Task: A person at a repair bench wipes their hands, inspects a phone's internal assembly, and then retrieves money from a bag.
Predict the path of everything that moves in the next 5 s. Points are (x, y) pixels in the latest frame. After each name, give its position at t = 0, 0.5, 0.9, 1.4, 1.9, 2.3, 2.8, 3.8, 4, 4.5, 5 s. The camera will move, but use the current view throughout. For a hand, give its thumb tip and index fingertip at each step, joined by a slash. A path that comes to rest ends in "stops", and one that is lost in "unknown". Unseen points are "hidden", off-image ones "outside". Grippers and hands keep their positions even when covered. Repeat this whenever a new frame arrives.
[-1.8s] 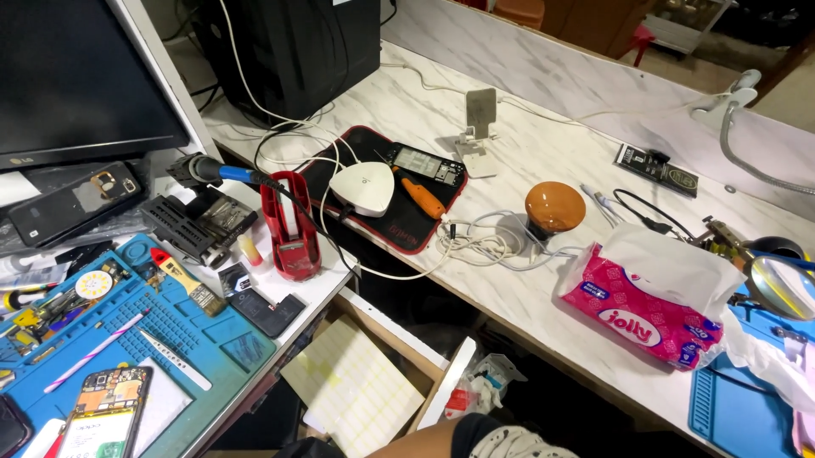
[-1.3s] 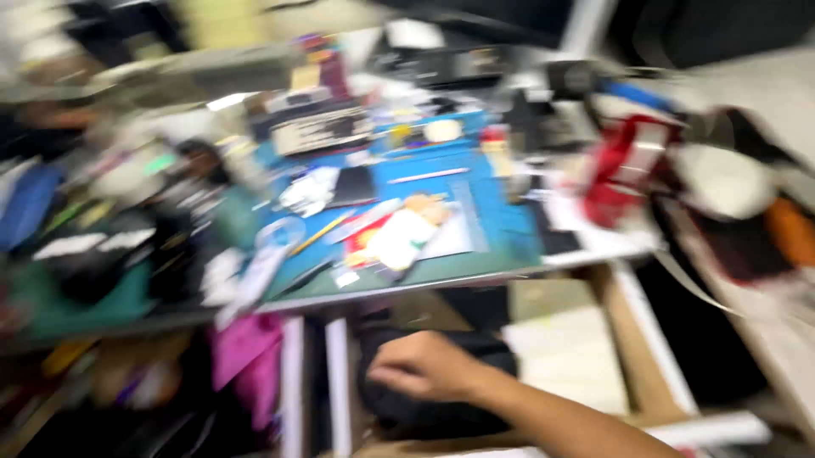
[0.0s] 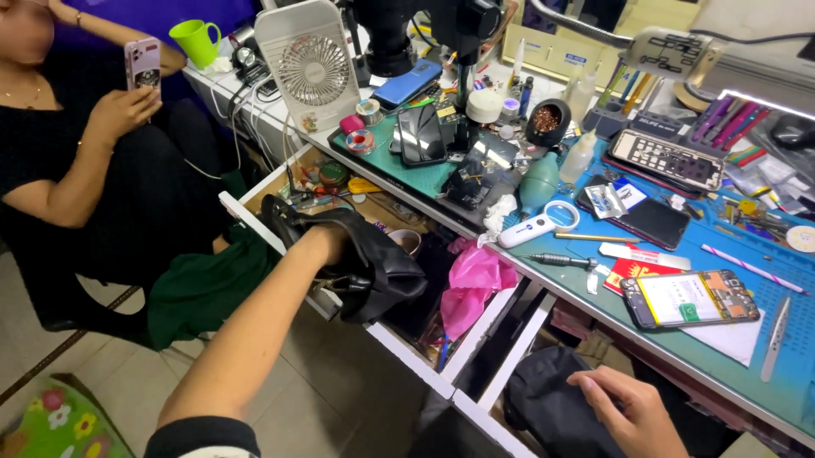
crumpled banknotes: hidden hidden hidden hidden hidden hidden hidden (613, 362) (618, 373) (327, 262) hidden
left hand: (351, 237)/(368, 221) (364, 248)/(370, 243) (359, 247)/(365, 245) (350, 250)/(353, 250) (359, 249)/(367, 252) (332, 262)/(311, 251) (335, 247)/(329, 257) (618, 348)/(631, 333) (613, 370)/(619, 372) (325, 260)/(320, 271) (328, 266)/(335, 269)
right hand: (583, 381)/(570, 390) (582, 383)/(568, 389) (583, 384)/(569, 389) (583, 388)/(569, 394) (581, 388)/(568, 395) (581, 390)/(567, 397) (584, 389)/(570, 395) (626, 363)/(605, 366) (635, 368)/(635, 399) (648, 366)/(577, 353) (640, 357)/(576, 363)

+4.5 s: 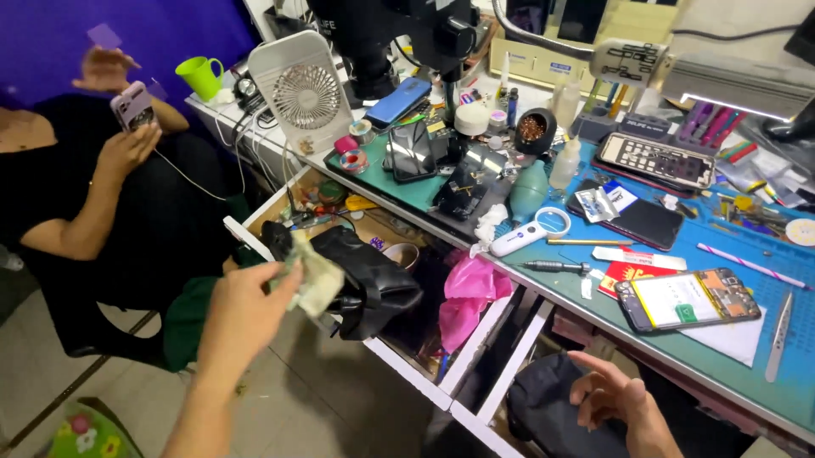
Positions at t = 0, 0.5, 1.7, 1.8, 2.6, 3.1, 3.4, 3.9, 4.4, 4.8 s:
crumpled banknotes: (313, 276) hidden (145, 250) (145, 247) (149, 247) (152, 251) (150, 245) (145, 239) (153, 243) (141, 251)
left hand: (310, 275)/(308, 286) (324, 280)/(330, 283) (135, 254)/(131, 252) (137, 256)/(137, 253) (134, 250)/(143, 241) (143, 254)/(137, 245) (138, 246)/(137, 248) (138, 243)/(137, 233) (137, 238)/(141, 234) (133, 249)/(103, 243)
right hand: (635, 366)/(570, 356) (629, 357)/(570, 366) (617, 363)/(565, 383) (617, 363)/(564, 385) (615, 363)/(564, 386) (611, 362)/(565, 385) stops

